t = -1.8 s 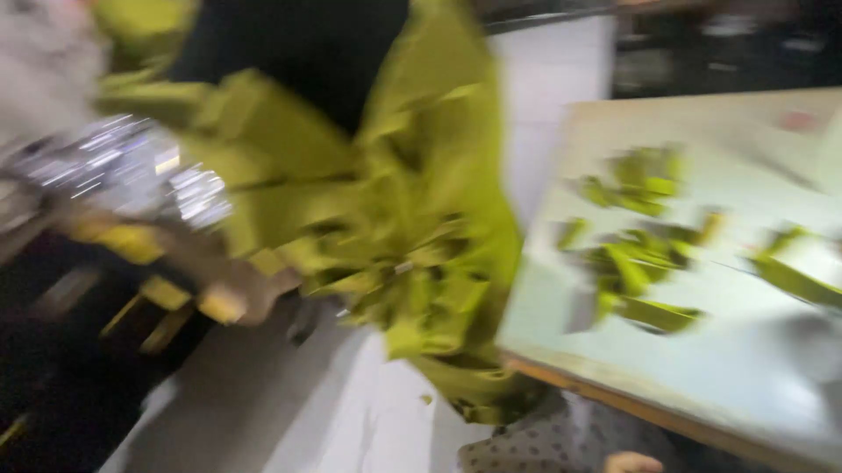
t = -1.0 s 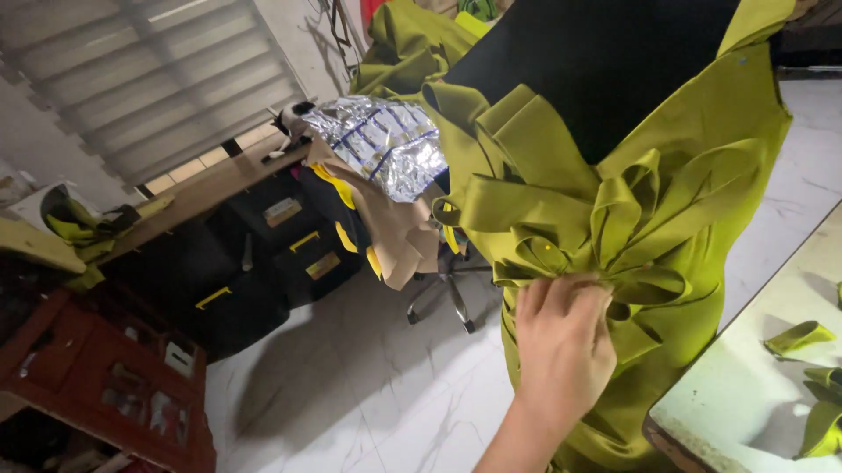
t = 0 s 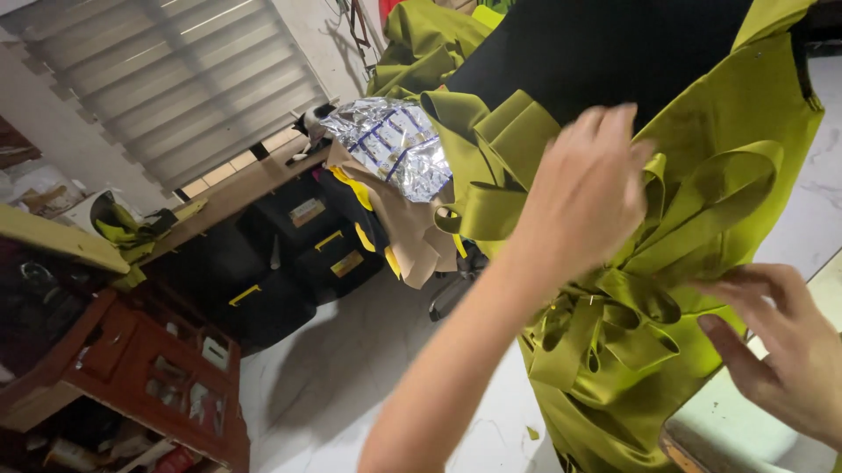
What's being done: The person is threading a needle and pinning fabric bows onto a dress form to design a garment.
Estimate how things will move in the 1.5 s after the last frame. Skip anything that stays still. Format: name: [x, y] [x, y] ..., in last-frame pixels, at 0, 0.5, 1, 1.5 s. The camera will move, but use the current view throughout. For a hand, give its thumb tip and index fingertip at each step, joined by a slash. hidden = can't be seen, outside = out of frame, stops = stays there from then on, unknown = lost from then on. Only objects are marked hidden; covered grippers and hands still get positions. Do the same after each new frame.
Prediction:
left hand: [646, 151]/[633, 120] [698, 151]/[653, 157] [704, 137]/[687, 193] [715, 129]/[690, 194]
right hand: [707, 321]/[695, 282] [692, 331]/[698, 268] [681, 334]/[707, 275] [686, 328]/[690, 267]

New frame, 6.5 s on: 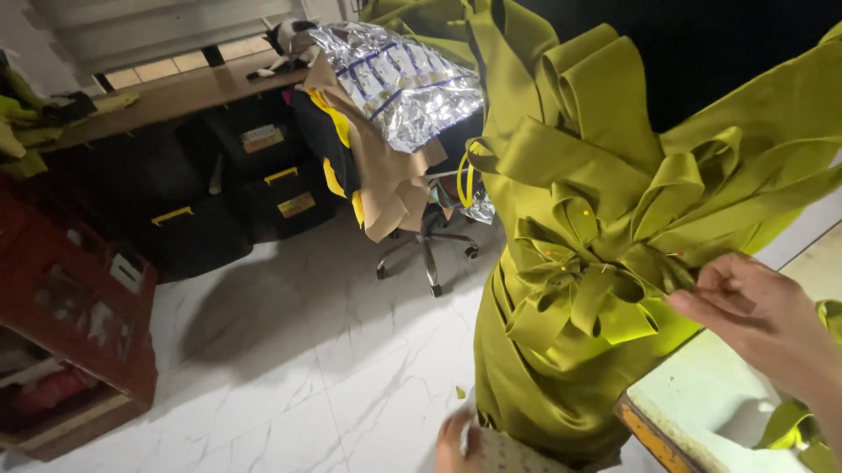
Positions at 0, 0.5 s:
olive green fabric loop: [662, 269] [676, 278]
right hand: [679, 304]/[698, 315] [688, 309]/[707, 278]

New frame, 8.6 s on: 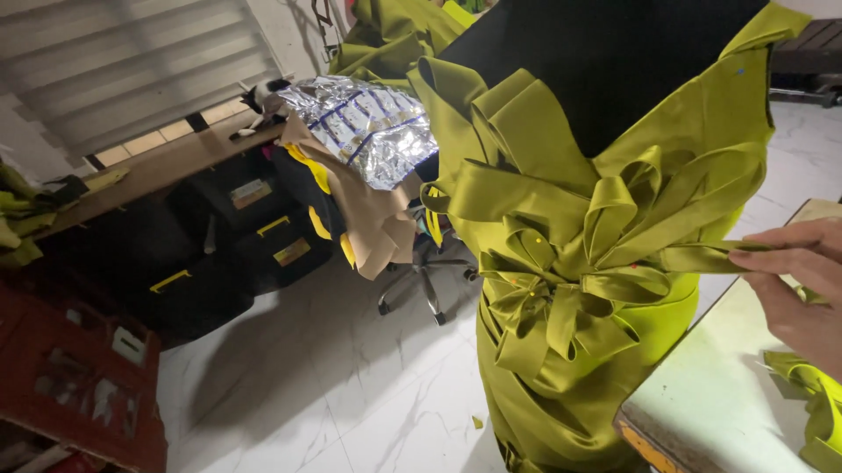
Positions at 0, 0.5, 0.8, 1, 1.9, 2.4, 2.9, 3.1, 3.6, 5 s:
olive green fabric loop: [701, 258] [696, 256] [692, 256] [690, 254] [704, 259] [687, 254] [679, 247] stops
right hand: [742, 257]/[734, 256] [722, 258]/[724, 256] [718, 265]/[712, 251] [714, 270]/[708, 246] [709, 266]/[702, 256] [713, 266]/[705, 245] [693, 259]/[692, 239] [688, 256]/[688, 237] [687, 249]/[676, 240] [702, 252]/[706, 224]

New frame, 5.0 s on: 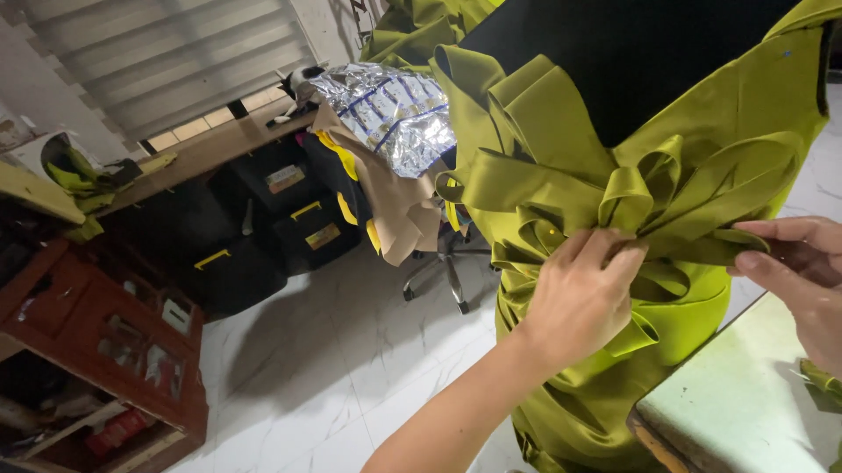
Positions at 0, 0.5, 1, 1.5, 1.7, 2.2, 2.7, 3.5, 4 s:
left hand: [609, 273]/[633, 254] [621, 264]/[641, 237] [609, 266]/[642, 239] [636, 284]/[645, 300] [632, 277]/[648, 302] [639, 285]/[651, 276] [630, 313]/[651, 279] [619, 311]/[640, 287] [615, 301]/[636, 285]
right hand: [737, 254]/[744, 224] [737, 254]/[744, 222] [736, 257]/[742, 230] [736, 258]/[744, 227] [737, 260]/[742, 227] [739, 273]/[746, 226] [739, 272]/[744, 230] [749, 275]/[761, 243] [753, 253]/[727, 255]

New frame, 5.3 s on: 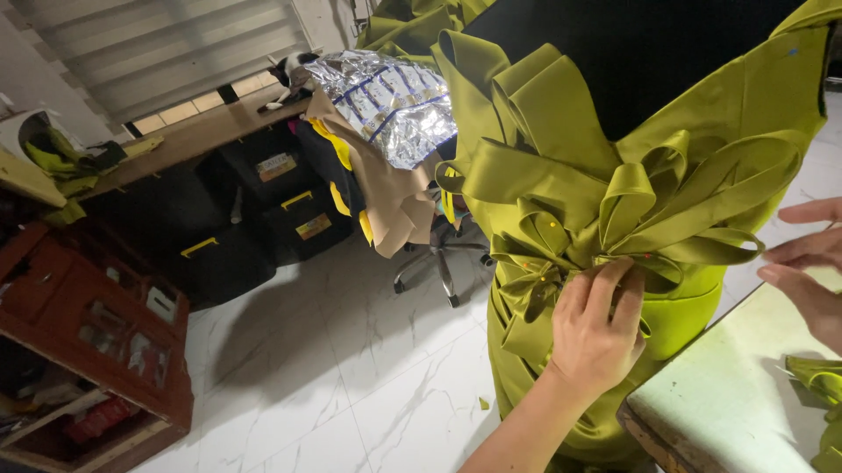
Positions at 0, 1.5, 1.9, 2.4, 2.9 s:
right hand: [762, 259]/[782, 219] [722, 261]/[734, 231] [714, 272]/[728, 231] unknown

